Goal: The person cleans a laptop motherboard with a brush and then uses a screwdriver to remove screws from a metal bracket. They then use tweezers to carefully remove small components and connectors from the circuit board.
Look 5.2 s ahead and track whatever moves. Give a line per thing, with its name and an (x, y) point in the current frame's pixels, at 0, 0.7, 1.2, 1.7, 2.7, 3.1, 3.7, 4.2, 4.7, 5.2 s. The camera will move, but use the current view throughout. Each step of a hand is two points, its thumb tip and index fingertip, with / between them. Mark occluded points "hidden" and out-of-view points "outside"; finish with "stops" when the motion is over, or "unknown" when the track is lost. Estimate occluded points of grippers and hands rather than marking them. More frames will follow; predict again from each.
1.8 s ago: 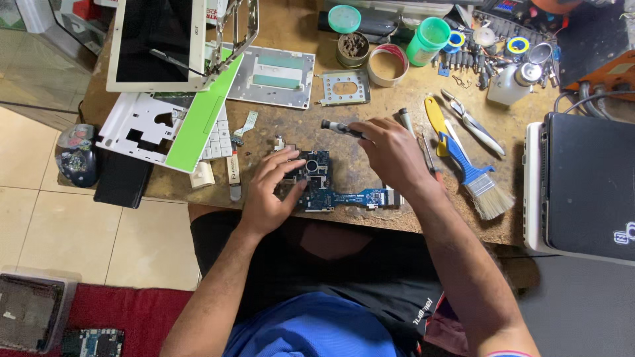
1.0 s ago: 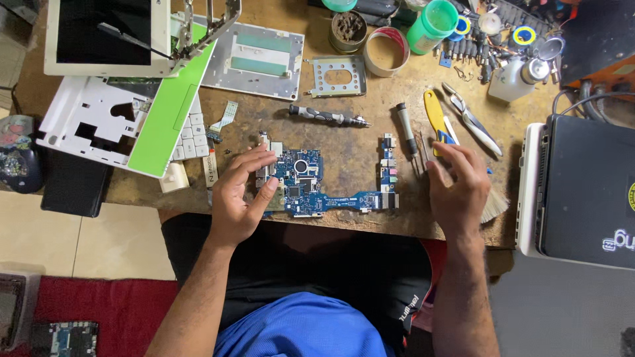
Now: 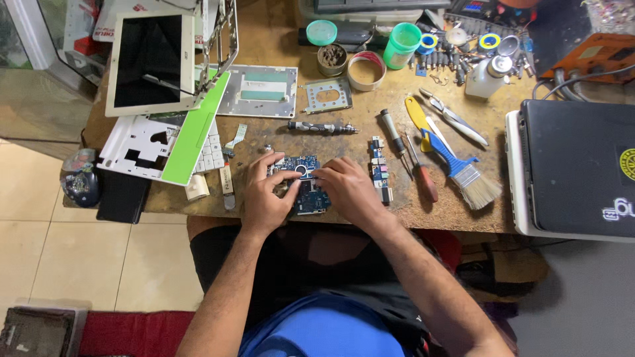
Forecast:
blue-handled paintbrush: (460, 171) (460, 171) (447, 151) (296, 185) (307, 152) (329, 168) (303, 195) (405, 157) (472, 111) (462, 130)
left hand: (298, 182)/(298, 175) (301, 183)/(300, 179) (275, 194)/(286, 174) (269, 197)/(276, 161) (272, 198)/(284, 175) (275, 197)/(287, 174) (278, 198)/(288, 176) (276, 199)/(288, 175) (278, 197)/(289, 173) (294, 231)/(296, 205)
right hand: (318, 181)/(315, 177) (312, 178)/(317, 179) (449, 162)/(464, 160) (304, 189)/(303, 174) (318, 150)/(320, 144) (335, 167)/(339, 163) (303, 194)/(311, 188) (406, 153)/(415, 148) (461, 119)/(472, 101) (452, 140)/(460, 124)

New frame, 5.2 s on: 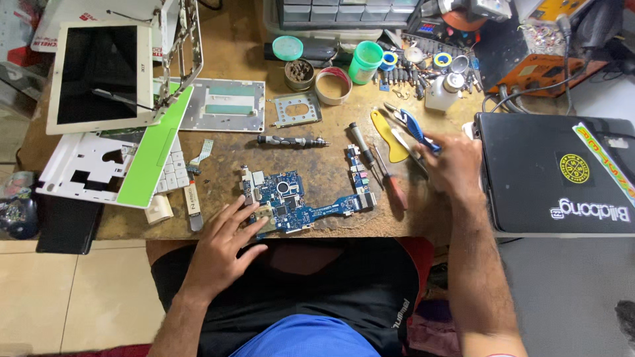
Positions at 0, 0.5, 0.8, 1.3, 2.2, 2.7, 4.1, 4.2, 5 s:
blue laptop motherboard: (287, 202) (279, 200) (266, 180) (262, 189) (268, 194) (272, 191) (265, 194) (266, 194) (265, 200)
black and silver precision screwdriver: (293, 141) (293, 141) (293, 141) (293, 141) (293, 141) (293, 141) (295, 168) (294, 170) (287, 177)
grey-handled small screwdriver: (363, 147) (363, 147) (363, 147) (369, 139) (381, 123) (378, 135) (367, 141) stops
red-handled screwdriver: (392, 184) (392, 184) hidden hidden (398, 188) hidden (374, 190) (374, 190) hidden
left hand: (265, 246)/(267, 219) (257, 235)/(263, 224) (224, 176)/(231, 167) (222, 166)/(229, 167) (265, 200)/(262, 194) (282, 227)/(273, 207) (269, 198)/(280, 187) (271, 199)/(281, 189) (276, 200)/(277, 184)
right hand: (415, 148)/(421, 134) (339, 212)/(334, 191) (347, 156)/(357, 124) (376, 160)/(379, 151) (393, 143)/(391, 127) (383, 147)/(388, 130) (295, 181)/(286, 145) (292, 184)/(281, 151) (280, 174)/(278, 172)

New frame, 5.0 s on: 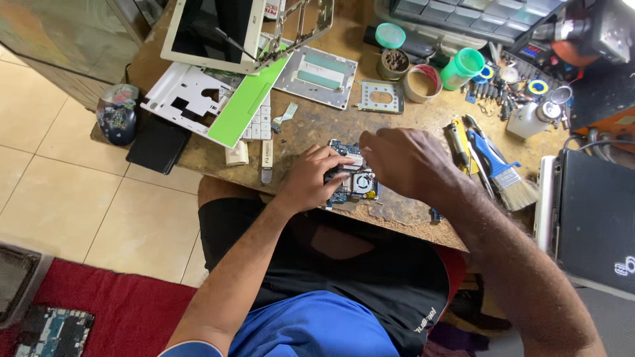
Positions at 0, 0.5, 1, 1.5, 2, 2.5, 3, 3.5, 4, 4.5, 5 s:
black and silver precision screwdriver: (377, 155) (372, 158) (375, 159) (375, 154) (367, 156) (355, 157) (349, 160) (346, 158) (351, 157) (354, 160) (368, 174)
left hand: (346, 177)/(350, 162) (335, 160)/(345, 154) (340, 166)/(344, 159) (327, 149)/(332, 152) (302, 131)/(299, 132) (299, 136)/(300, 136) (330, 170)/(336, 162) (333, 172)/(335, 167) (333, 173)/(335, 168) (335, 175)/(337, 168) (331, 163)/(325, 175)
right hand: (371, 151)/(365, 149) (371, 160)/(365, 149) (379, 163)/(374, 156) (372, 156)/(371, 152) (362, 158)/(363, 159) (355, 161)/(352, 158) (351, 165)/(356, 160) (349, 160)/(341, 144) (358, 158)/(342, 150) (353, 162)/(351, 152) (360, 173)/(367, 174)

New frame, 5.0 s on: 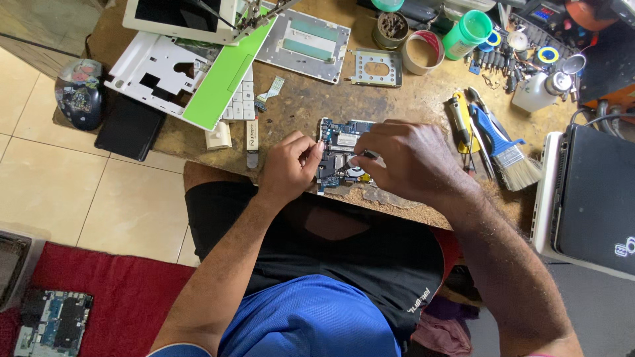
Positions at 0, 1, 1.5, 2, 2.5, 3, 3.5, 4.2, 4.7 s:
black and silver precision screwdriver: (361, 159) (351, 170) (345, 167) (347, 166) (344, 162) (345, 166) (377, 149) (411, 109) (413, 110)
left hand: (322, 145)/(316, 157) (292, 117)/(295, 112) (290, 114)/(294, 103) (296, 124)/(295, 115) (323, 152)/(328, 142) (331, 172)/(334, 165) (332, 169)/(332, 164) (286, 122)/(284, 118) (320, 147)/(323, 142)
right hand: (353, 157)/(360, 158) (357, 172)/(361, 172) (362, 172)/(350, 170) (349, 174)/(354, 165) (347, 166)/(349, 160) (356, 169)/(347, 160) (369, 154)/(367, 145) (421, 117)/(425, 107) (387, 153)/(386, 149)

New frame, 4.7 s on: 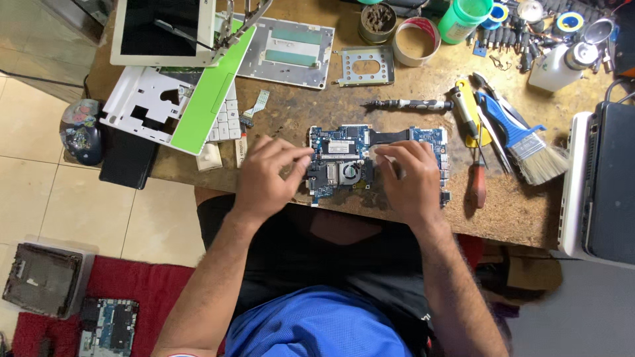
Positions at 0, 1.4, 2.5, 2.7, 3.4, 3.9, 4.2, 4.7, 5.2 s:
blue laptop motherboard: (344, 159) (341, 159) (340, 160) (339, 160) (344, 155) (347, 148) (349, 143) stops
left hand: (307, 158)/(310, 152) (316, 189)/(307, 170) (333, 186)/(314, 178) (331, 176)/(319, 152) (359, 179)/(333, 166) (358, 185)/(353, 165) (354, 168)/(355, 163) (357, 167)/(353, 164) (359, 169)/(355, 165)
right hand: (382, 156)/(379, 152) (373, 168)/(357, 164) (367, 166)/(354, 165) (366, 168)/(357, 162) (365, 169)/(357, 160) (365, 168)/(359, 161) (367, 170)/(361, 161) (366, 169)/(364, 158) (365, 168)/(365, 157)

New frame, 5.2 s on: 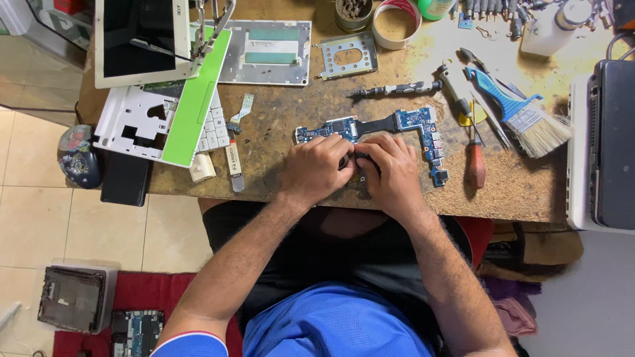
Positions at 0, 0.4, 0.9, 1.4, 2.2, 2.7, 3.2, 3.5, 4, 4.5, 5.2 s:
blue laptop motherboard: (338, 133) (338, 132) (332, 156) (332, 155) (334, 156) (334, 156) (337, 158) (333, 157) (327, 158) stops
cooling fan with metal heatsink bracket: (343, 161) (344, 161) hidden hidden (289, 103) stops
metal tweezers: (489, 117) (489, 117) (489, 117) (489, 117) (489, 117) (489, 117) (486, 107) (487, 103) (476, 98) (364, 152) (355, 149)
left hand: (351, 161)/(347, 158) (353, 156)/(346, 155) (301, 78)/(303, 54) (304, 106)/(313, 101) (316, 154)/(315, 148) (310, 151)/(313, 146) (313, 152)/(316, 146) (307, 153)/(310, 146) (298, 151)/(303, 145) (301, 149)/(303, 137) (311, 152)/(311, 134)
right hand: (356, 159)/(355, 148) (356, 161)/(353, 149) (358, 159)/(352, 150) (357, 160)/(352, 151) (359, 161)/(355, 153) (360, 157)/(356, 149) (492, 123)/(492, 114) (488, 123)/(492, 107) (473, 113)/(474, 105) (361, 147)/(362, 141) (340, 142)/(341, 139)

